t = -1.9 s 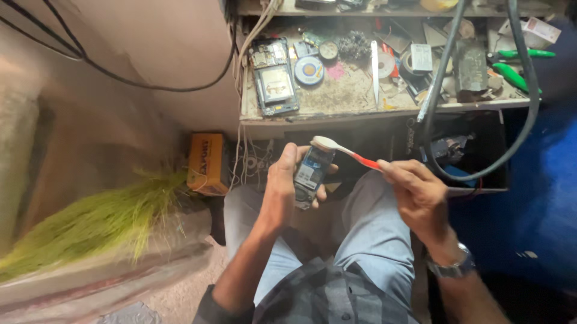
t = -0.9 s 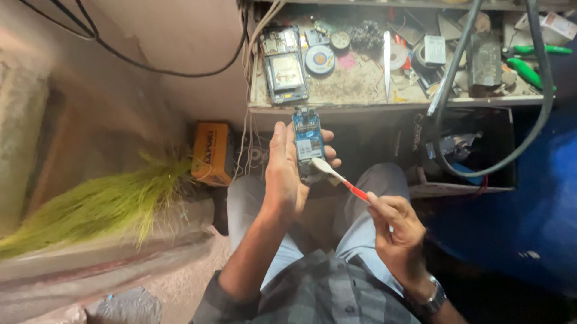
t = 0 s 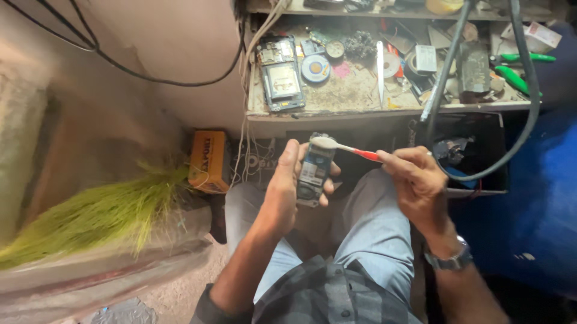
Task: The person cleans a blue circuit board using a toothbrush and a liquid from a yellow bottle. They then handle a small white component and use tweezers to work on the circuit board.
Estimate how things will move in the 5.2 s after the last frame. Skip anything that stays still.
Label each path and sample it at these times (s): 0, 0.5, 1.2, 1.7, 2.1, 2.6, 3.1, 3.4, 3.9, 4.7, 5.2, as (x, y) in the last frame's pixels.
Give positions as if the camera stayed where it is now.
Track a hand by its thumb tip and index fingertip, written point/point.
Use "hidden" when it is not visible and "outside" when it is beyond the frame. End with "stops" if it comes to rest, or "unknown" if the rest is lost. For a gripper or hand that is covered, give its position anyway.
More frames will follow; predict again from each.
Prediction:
blue circuit board: (314, 171) (310, 169) (321, 160) (317, 161) (316, 162) (325, 163) (317, 158) (322, 154) (338, 149) (349, 124) (350, 119)
red and white toothbrush: (361, 153) (364, 149) (369, 173) (360, 175) (360, 171) (345, 181) (362, 177) (420, 157) (426, 147) (449, 74) (442, 85)
left hand: (288, 142)/(329, 152) (289, 143)/(325, 148) (327, 177)/(300, 120) (325, 177)/(291, 123) (321, 175)/(283, 124) (331, 183)/(285, 123) (318, 179)/(281, 124) (322, 173)/(286, 119) (336, 170)/(311, 107) (350, 143)/(340, 96) (351, 139)/(340, 93)
right hand: (391, 165)/(381, 152) (398, 166)/(386, 149) (388, 193)/(385, 174) (378, 200)/(375, 177) (378, 196)/(376, 176) (376, 204)/(363, 182) (387, 199)/(381, 178) (432, 180)/(438, 163) (436, 168)/(443, 149) (453, 91)/(457, 83) (462, 84)/(463, 66)

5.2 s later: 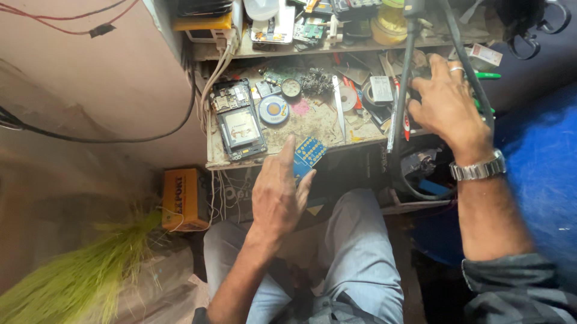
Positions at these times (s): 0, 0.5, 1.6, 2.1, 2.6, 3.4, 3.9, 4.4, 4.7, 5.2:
small white eraser-like piece: hidden hidden (336, 147) (312, 148) (317, 147) (316, 147) (317, 144) (316, 149) (312, 139) (308, 143)
left hand: (311, 175)/(289, 136) (309, 176)/(285, 135) (307, 171)/(293, 148) (304, 168)/(292, 144) (305, 172)/(292, 146) (305, 172)/(293, 147) (304, 172)/(292, 147) (304, 171)/(291, 146) (304, 172)/(292, 146) (304, 171)/(286, 136)
right hand: (413, 104)/(411, 87) (411, 96)/(415, 79) (350, 145)/(343, 137) (316, 158)/(317, 147) (319, 157)/(320, 145) (316, 159)/(316, 148) (317, 158)/(319, 147) (318, 156)/(320, 147) (316, 146)/(317, 137) (311, 151)/(312, 141)

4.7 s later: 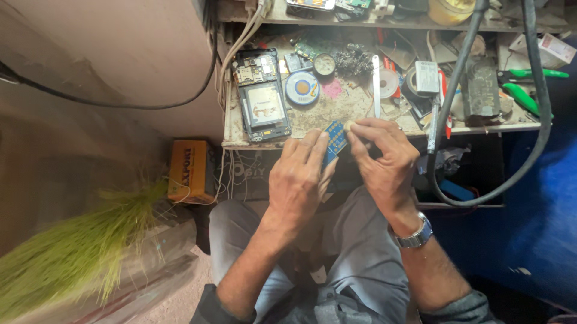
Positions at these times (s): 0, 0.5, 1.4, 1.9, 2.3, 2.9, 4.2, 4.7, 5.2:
blue circuit board: (332, 143) (330, 144) (328, 146) (323, 151) stops
small white eraser-like piece: (349, 126) (343, 130) (349, 121) (327, 134) (339, 122) (321, 135) (325, 137) (325, 132) (332, 130)
left hand: (333, 162)/(324, 132) (333, 161)/(322, 120) (334, 161)/(314, 119) (330, 162)/(309, 116) (332, 161)/(307, 117) stops
right hand: (351, 135)/(355, 125) (345, 140)/(349, 128) (350, 129)/(355, 118) (334, 145)/(334, 133) (337, 135)/(340, 124) (328, 148)/(329, 134) (332, 146)/(334, 134) (332, 140)/(334, 129) (334, 139)/(337, 128)

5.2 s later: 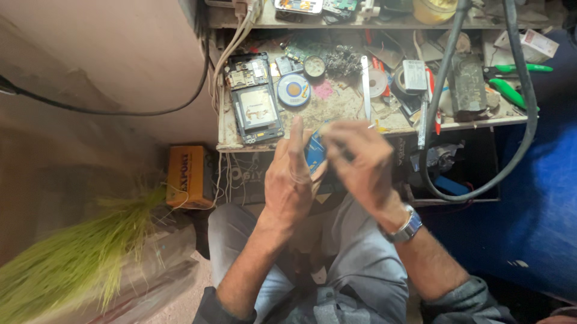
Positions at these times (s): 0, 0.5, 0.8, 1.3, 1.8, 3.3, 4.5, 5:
small white eraser-like piece: (324, 131) (346, 112) (324, 125) (326, 138) (319, 136) (343, 137) (329, 147) (345, 130)
right hand: (326, 140)/(328, 128) (344, 119)/(347, 109) (329, 134)/(331, 122) (333, 145)/(333, 134) (323, 149)/(324, 136) (348, 144)/(351, 135) (334, 154)/(338, 144) (347, 138)/(352, 129)

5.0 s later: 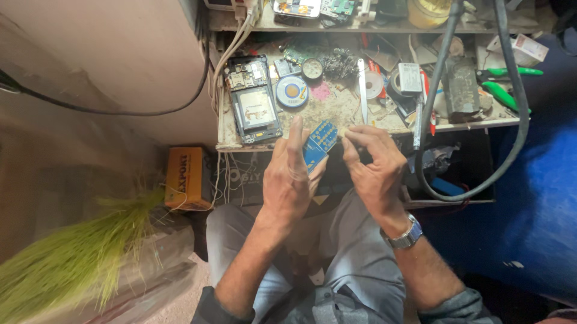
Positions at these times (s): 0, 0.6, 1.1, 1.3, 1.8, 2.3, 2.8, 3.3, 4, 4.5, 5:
blue circuit board: (318, 145) (319, 146) (318, 147) (321, 146) (318, 146) (318, 146) (320, 145) (319, 146) (325, 173) (313, 181) (303, 188)
small white eraser-like piece: (343, 131) (333, 131) (334, 132) (355, 122) (336, 129) (335, 132) (349, 124) (347, 132) hidden hidden hidden
left hand: (325, 158)/(295, 117) (326, 159)/(296, 118) (325, 160)/(295, 118) (326, 160)/(297, 118) (325, 159)/(296, 118) (325, 159)/(298, 118) (324, 160)/(295, 118) (324, 160)/(296, 118) (339, 189)/(309, 152) unknown
right hand: (345, 139)/(350, 131) (338, 140)/(341, 130) (339, 138)/(341, 129) (350, 127)/(356, 120) (337, 140)/(341, 132) (333, 146)/(337, 136) (347, 129)/(350, 122) (347, 143)/(351, 134) (405, 99)/(410, 91) unknown

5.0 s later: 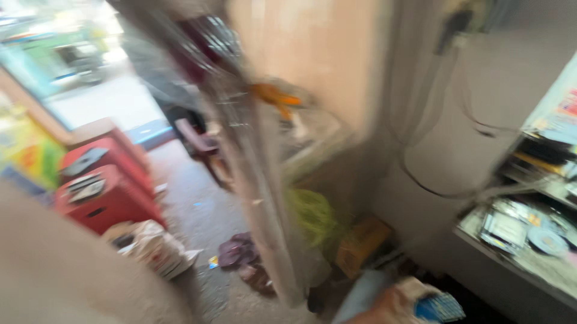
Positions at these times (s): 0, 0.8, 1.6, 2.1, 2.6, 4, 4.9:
blue circuit board: (438, 309) (414, 261) (424, 237) (438, 263) (445, 270) (443, 271) (437, 281)
yellow squeeze bottle: hidden outside outside (534, 286) (530, 275) (529, 277) outside
left hand: outside/(440, 290) (424, 282)/(417, 241) (422, 253)/(419, 216) (438, 278)/(434, 224) (441, 289)/(442, 230) (444, 291)/(433, 225) (437, 297)/(426, 234)
right hand: (470, 317)/(470, 310) outside unknown

